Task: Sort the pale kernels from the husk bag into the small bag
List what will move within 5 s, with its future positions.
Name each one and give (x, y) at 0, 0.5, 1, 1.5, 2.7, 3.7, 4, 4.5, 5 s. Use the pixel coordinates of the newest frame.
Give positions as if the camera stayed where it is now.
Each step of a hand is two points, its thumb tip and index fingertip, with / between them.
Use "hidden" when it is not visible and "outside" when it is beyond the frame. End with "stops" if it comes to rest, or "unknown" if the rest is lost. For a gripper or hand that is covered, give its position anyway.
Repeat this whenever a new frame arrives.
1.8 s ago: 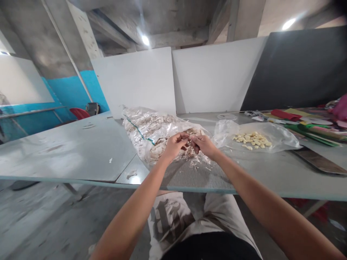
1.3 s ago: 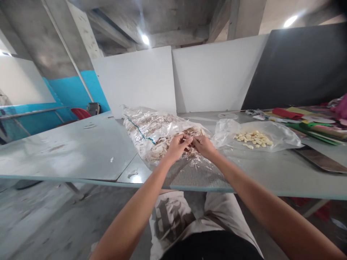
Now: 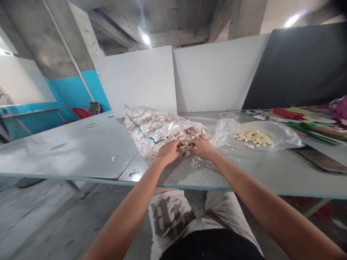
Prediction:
left hand: (182, 150)/(183, 145) (189, 155)/(188, 151) (192, 145)/(191, 143) (189, 143)/(189, 141) (186, 143)/(185, 144) (187, 142)/(188, 142) (186, 142)/(188, 145) (190, 153)/(189, 149) (188, 147)/(187, 148)
right hand: (188, 148)/(190, 148) (189, 151)/(190, 153) (190, 139)/(193, 148) (198, 137)/(198, 144) (204, 142)/(199, 142) (200, 138)/(199, 142) (197, 142)/(195, 141) (195, 147)/(195, 142) (199, 145)/(200, 137)

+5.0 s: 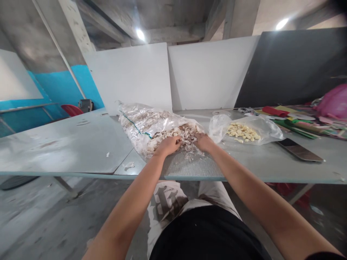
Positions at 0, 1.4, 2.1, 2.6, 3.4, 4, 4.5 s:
left hand: (182, 142)/(181, 143) (178, 140)/(181, 137) (178, 138)/(182, 141) (194, 137)/(195, 137) (190, 136)/(193, 137) (194, 133)/(193, 131) (181, 124)/(182, 129)
right hand: (193, 140)/(194, 133) (192, 142)/(188, 139) (200, 141)/(195, 141) (202, 142)/(200, 142) (197, 146)/(196, 146) (194, 129)/(191, 134) (183, 156)/(189, 144)

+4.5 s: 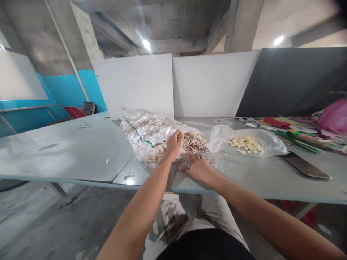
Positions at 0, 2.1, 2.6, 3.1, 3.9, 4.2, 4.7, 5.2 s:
right hand: (184, 165)/(190, 153) (181, 153)/(179, 152) (183, 143)/(177, 142) (184, 147)/(178, 143) (188, 144)/(188, 147) (191, 141)/(186, 141) (186, 150)/(185, 150) (185, 145)/(188, 149)

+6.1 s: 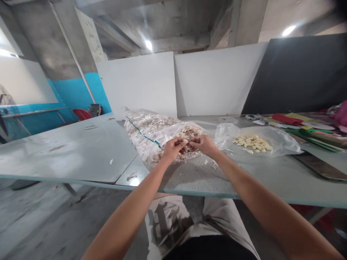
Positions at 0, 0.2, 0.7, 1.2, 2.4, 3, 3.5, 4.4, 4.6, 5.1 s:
pale garlic clove in papery husk: (184, 141) (185, 140) (196, 135) (190, 136) (192, 134) stops
left hand: (188, 142)/(186, 142) (188, 140)/(188, 141) (198, 135)/(199, 136) (197, 135)/(194, 134) (193, 134)/(194, 133) (195, 135)/(195, 134) (196, 136)/(196, 137) (194, 135)/(193, 133) stops
right hand: (189, 143)/(187, 144) (190, 142)/(189, 143) (200, 137)/(198, 140) (199, 139)/(199, 140) (199, 135)/(197, 136) (197, 137)/(194, 138) (198, 140)/(196, 141) (198, 134)/(197, 137) stops

